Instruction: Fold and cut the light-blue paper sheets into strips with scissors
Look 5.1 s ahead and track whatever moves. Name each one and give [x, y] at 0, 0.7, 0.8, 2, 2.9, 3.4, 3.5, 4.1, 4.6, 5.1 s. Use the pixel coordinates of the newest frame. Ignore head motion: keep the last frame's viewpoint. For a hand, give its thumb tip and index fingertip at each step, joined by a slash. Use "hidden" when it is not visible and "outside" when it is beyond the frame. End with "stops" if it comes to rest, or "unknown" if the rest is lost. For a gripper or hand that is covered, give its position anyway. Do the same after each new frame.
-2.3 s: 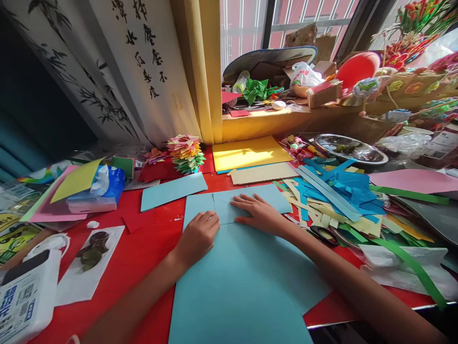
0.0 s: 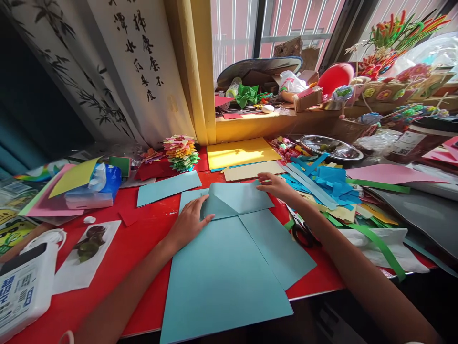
creased light-blue paper sheet: [236, 200] [238, 224] [240, 228] [224, 213] [223, 259] [221, 269] [222, 269] [220, 264] [222, 242] [231, 225]
left hand: [212, 213]/[209, 196] [209, 213]/[209, 195] [208, 212]/[210, 196] [205, 202]/[206, 199] [210, 206]/[209, 209] [211, 209]/[212, 213] [210, 208]/[211, 213] [206, 206]/[206, 209] [211, 212]/[210, 214] [213, 217]/[213, 218]
right hand: [257, 186]/[257, 176] [254, 210]/[256, 220] [253, 200]/[252, 215] [237, 194]/[235, 205] [234, 203]/[235, 207] [214, 206]/[211, 209] [213, 205]/[209, 209] [209, 204]/[207, 208] [225, 185]/[222, 188] [245, 178]/[242, 181]

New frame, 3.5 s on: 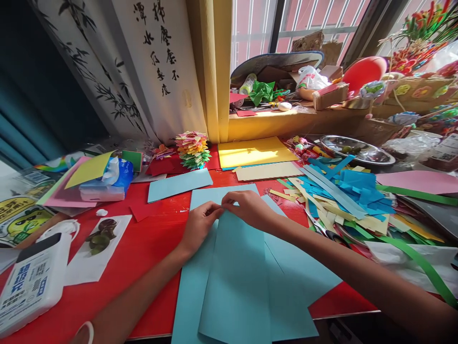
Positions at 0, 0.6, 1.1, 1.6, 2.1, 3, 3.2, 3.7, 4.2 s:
creased light-blue paper sheet: [236, 275] [234, 269] [237, 246] [246, 228] [256, 211] [219, 275] [221, 268] [266, 276] [275, 268]
left hand: [225, 208]/[225, 213] [220, 206]/[219, 209] [226, 213]/[224, 214] [227, 218]/[227, 219] [207, 202]/[205, 207] [231, 214]/[228, 218] [232, 215]/[228, 220] [234, 218]/[230, 210] [227, 210]/[220, 215]
right hand: [227, 205]/[223, 210] [223, 204]/[220, 209] [241, 185]/[237, 188] [261, 179]/[258, 181] [275, 176]/[272, 178] [237, 213]/[236, 217] [241, 208]/[238, 212] [231, 214]/[231, 220] [236, 200]/[228, 210]

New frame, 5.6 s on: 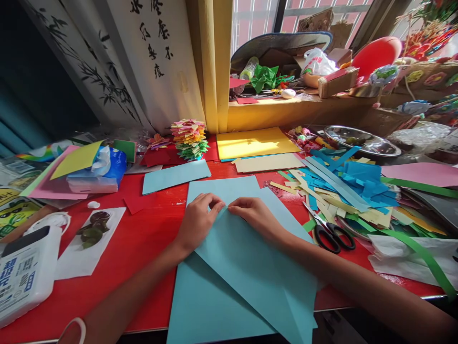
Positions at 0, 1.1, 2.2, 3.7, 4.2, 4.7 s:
creased light-blue paper sheet: [254, 266] [210, 220] [252, 263] [243, 244] [215, 216] [244, 268]
left hand: [223, 200]/[223, 207] [176, 177]/[177, 179] [217, 196]/[217, 202] [206, 193]/[205, 198] [176, 177]/[177, 182] [216, 196]/[216, 203]
right hand: [231, 208]/[228, 213] [236, 206]/[232, 211] [233, 196]/[233, 209] [236, 206]/[230, 210] [238, 198]/[231, 201] [232, 212]/[224, 210]

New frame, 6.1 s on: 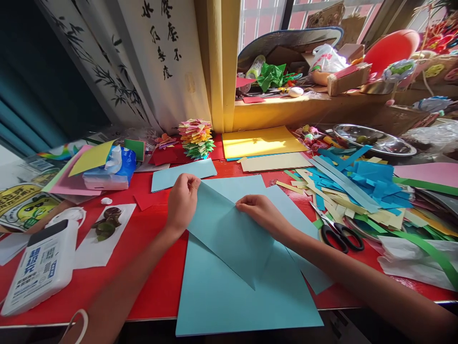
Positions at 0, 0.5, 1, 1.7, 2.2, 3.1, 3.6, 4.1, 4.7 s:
creased light-blue paper sheet: [230, 232] [199, 207] [185, 266] [268, 267] [263, 260] [221, 221] [198, 204] [224, 229] [267, 273]
left hand: [199, 179]/[198, 184] [158, 166]/[158, 170] [191, 174]/[192, 182] [231, 206]/[231, 213] [225, 202]/[224, 208] [185, 178]/[185, 181] [151, 169]/[152, 168] unknown
right hand: [240, 207]/[236, 212] [242, 203]/[241, 209] [254, 180]/[247, 186] [235, 209]/[231, 217] [238, 209]/[232, 214] [244, 204]/[240, 210] [244, 206]/[243, 211] [243, 193]/[241, 201] [233, 211]/[233, 218]

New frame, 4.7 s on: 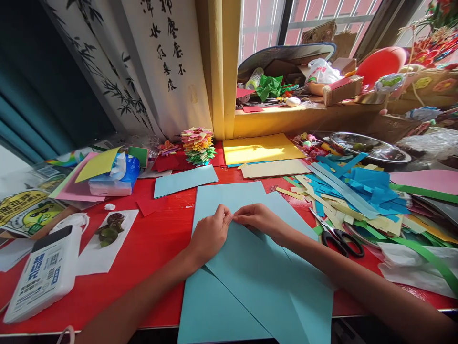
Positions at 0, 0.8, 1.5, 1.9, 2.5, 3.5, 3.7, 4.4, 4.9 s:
creased light-blue paper sheet: [268, 279] [250, 254] [232, 231] [213, 219] [196, 206] [266, 275] [239, 253] [268, 277] [242, 251]
left hand: [231, 213]/[229, 221] [216, 200]/[215, 207] [193, 186]/[192, 193] [179, 182]/[179, 186] [157, 180]/[163, 178] [226, 215]/[226, 220] [207, 198]/[208, 204] [228, 213]/[227, 218] [207, 197]/[207, 201]
right hand: [234, 217]/[234, 224] [240, 215]/[236, 220] [246, 210]/[243, 214] [249, 207]/[246, 212] [258, 198]/[256, 201] [239, 220]/[236, 227] [240, 218]/[238, 225] [237, 218]/[233, 226] [241, 218]/[238, 224]

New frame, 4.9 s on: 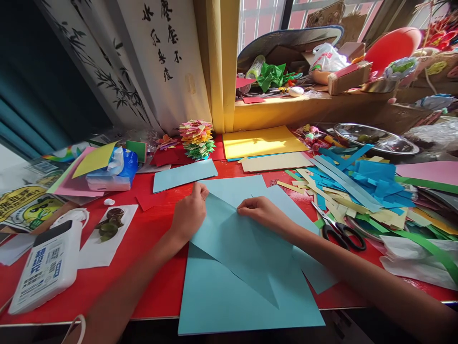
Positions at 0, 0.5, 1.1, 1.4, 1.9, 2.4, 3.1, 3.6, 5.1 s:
creased light-blue paper sheet: [242, 245] [212, 222] [203, 224] [199, 225] [222, 262] [226, 233] [228, 235] [279, 239] [278, 236]
flat light-blue paper sheet: [302, 248] [302, 248] [302, 248] [303, 237] [306, 237] [299, 210] [281, 259] [268, 245] [266, 235]
left hand: [206, 191]/[206, 196] [174, 176]/[175, 176] unknown
right hand: [241, 212]/[237, 218] [243, 211]/[241, 218] [259, 179]/[254, 185] [266, 196]/[266, 186] [268, 203]/[268, 188] [278, 176]/[276, 172] [254, 199]/[249, 195] [253, 186]/[257, 171] [256, 186]/[266, 195]

